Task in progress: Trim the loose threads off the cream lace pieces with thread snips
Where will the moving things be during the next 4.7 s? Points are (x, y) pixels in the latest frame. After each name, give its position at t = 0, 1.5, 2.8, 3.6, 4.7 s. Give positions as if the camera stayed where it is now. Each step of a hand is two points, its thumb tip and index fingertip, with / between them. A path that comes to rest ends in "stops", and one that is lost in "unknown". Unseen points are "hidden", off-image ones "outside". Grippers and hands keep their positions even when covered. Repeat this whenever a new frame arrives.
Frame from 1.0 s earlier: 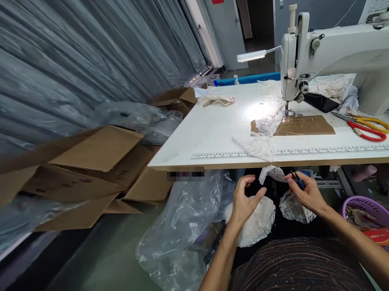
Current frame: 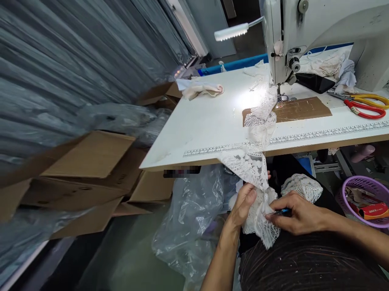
blue thread snips: (281, 212) (273, 187) (275, 180) (278, 169) (273, 187)
cream lace piece: (263, 218) (263, 208) (265, 208) (264, 203) (253, 220)
cream lace piece: (246, 166) (263, 170) (259, 172) (261, 167) (271, 211)
cream lace piece: (261, 131) (259, 132) (259, 132) (259, 132) (259, 162)
chain of cream lace pieces: (263, 101) (261, 103) (261, 103) (261, 103) (260, 121)
left hand: (253, 192)/(266, 185) (265, 191)/(266, 195) (269, 195)/(268, 200) (266, 191)/(265, 198) (268, 195)/(270, 195)
right hand: (267, 216)/(281, 225) (265, 186)/(272, 197) (259, 183)/(267, 189) (270, 168)/(270, 174) (274, 183)/(278, 199)

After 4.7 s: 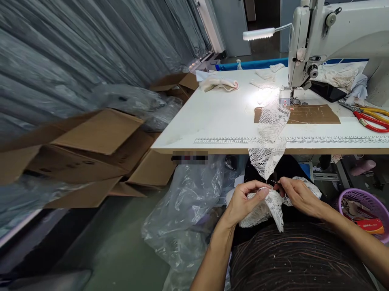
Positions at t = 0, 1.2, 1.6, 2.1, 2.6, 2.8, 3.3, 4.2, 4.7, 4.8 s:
blue thread snips: (277, 184) (287, 183) (297, 163) (277, 185) (278, 191) (279, 196) (280, 195) (279, 190) (278, 191) (279, 194)
cream lace piece: (273, 205) (259, 199) (258, 202) (263, 203) (265, 205) (263, 205) (262, 206) (263, 204) stops
cream lace piece: (266, 158) (281, 202) (290, 178) (307, 187) stops
chain of cream lace pieces: (273, 120) (271, 132) stops
left hand: (272, 190)/(272, 191) (268, 196)/(261, 176) (258, 191)/(253, 175) (270, 197)/(270, 199) (271, 198)/(265, 201) (272, 198)/(260, 199) (269, 199)/(258, 195) (265, 194)/(255, 186) (264, 208)/(261, 190) (267, 203)/(263, 187)
right hand: (279, 179)/(280, 196) (273, 188)/(278, 193) (285, 167)/(287, 169) (266, 191)/(267, 193) (267, 196)/(266, 203) (265, 203)/(261, 203) (265, 199)/(264, 203) (265, 195)/(266, 198) (264, 197)/(268, 200) (263, 198)/(265, 201)

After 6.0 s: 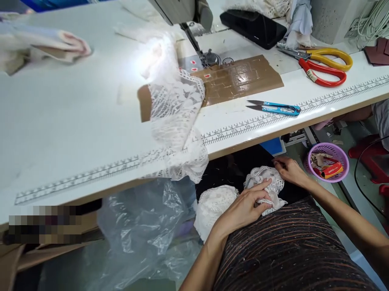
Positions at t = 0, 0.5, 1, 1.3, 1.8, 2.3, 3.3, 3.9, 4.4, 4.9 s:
cream lace piece: (265, 184) (264, 185) (270, 166) (273, 174) (252, 209) (240, 243) (228, 228) (233, 220) (240, 209) (230, 199)
left hand: (270, 205)/(272, 207) (270, 206)/(275, 207) (264, 197)/(270, 191) (263, 191)/(265, 188) (250, 218)/(249, 219) (234, 230)/(233, 233) (217, 231)/(218, 223) (223, 217)/(205, 198) (232, 211)/(220, 188) (199, 228)/(204, 200)
right hand: (275, 163)/(269, 163) (270, 172)/(269, 175) (285, 169)/(282, 168) (286, 164)/(282, 162) (255, 192)/(250, 204) (231, 229)/(228, 239) (224, 223)/(231, 221) (219, 224)/(230, 198) (226, 209)/(234, 200) (239, 178)/(236, 171)

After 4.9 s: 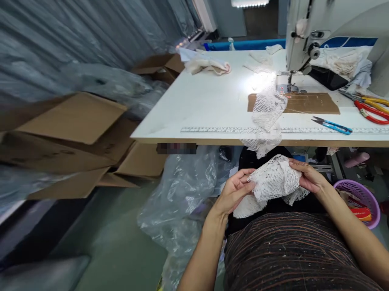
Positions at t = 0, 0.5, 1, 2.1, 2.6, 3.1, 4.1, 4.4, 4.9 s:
cream lace piece: (275, 178) (256, 182) (252, 184) (261, 193) (265, 194) stops
cream lace piece: (296, 194) (296, 194) (296, 194) (286, 188) (288, 188) (289, 187) (314, 169) (331, 174) (300, 183)
cream lace piece: hidden hidden hidden hidden hidden hidden (281, 183) (287, 172) (286, 169)
left hand: (257, 184)/(257, 173) (245, 177)/(247, 175) (262, 190)/(267, 187) (248, 183)/(246, 176) (290, 176)/(291, 175) (289, 180)/(289, 181) (294, 170)/(295, 163) (296, 163)/(296, 159) (296, 160)/(294, 157)
right hand: (286, 165)/(283, 161) (272, 168)/(270, 165) (270, 170)/(269, 166) (281, 168)/(277, 164) (299, 176)/(297, 178) (303, 171)/(301, 173) (328, 160)/(329, 163) (345, 162)/(343, 165) (307, 168)/(307, 173)

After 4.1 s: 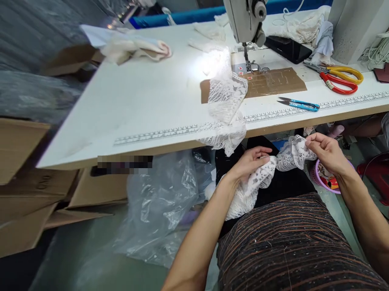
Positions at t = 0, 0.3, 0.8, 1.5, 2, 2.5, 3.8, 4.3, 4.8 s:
cream lace piece: (294, 153) (309, 155) (280, 168) (275, 183) (272, 178) (259, 188) (255, 179) stops
cream lace piece: (261, 175) (268, 161) (268, 158) (270, 158) hidden hidden hidden hidden hidden
left hand: (272, 160)/(273, 152) (276, 151)/(275, 146) (276, 147)/(273, 144) (275, 146)/(273, 141) (270, 172)/(271, 170) (254, 183)/(253, 182) (249, 177)/(237, 159) (250, 176)/(240, 160) (247, 177)/(248, 179)
right hand: (302, 142)/(305, 145) (318, 142)/(317, 145) (283, 155)/(285, 160) (272, 177)/(271, 182) (266, 169)/(271, 173) (261, 185)/(262, 190) (261, 173)/(264, 176) (260, 173)/(264, 176) (264, 175)/(261, 179)

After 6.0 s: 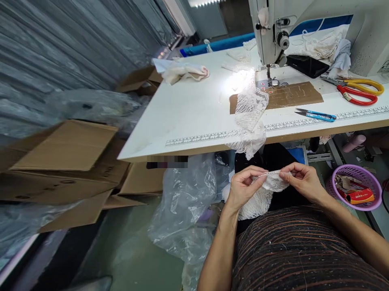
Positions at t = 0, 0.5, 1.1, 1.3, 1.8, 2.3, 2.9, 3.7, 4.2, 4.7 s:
left hand: (267, 177)/(266, 177) (273, 179)/(274, 181) (275, 181)/(275, 180) (272, 180)/(271, 182) (270, 183)/(263, 184) (266, 175)/(255, 157) (263, 177)/(252, 161) (268, 179)/(253, 156) (267, 178)/(255, 155) (268, 178)/(256, 158)
right hand: (278, 174)/(278, 176) (274, 182)/(274, 184) (275, 182)/(274, 180) (277, 185)/(279, 181) (282, 183)/(283, 183) (282, 181)/(281, 182) (287, 183)/(278, 187) (287, 177)/(285, 178) (285, 176)/(286, 177) (283, 175)/(286, 177)

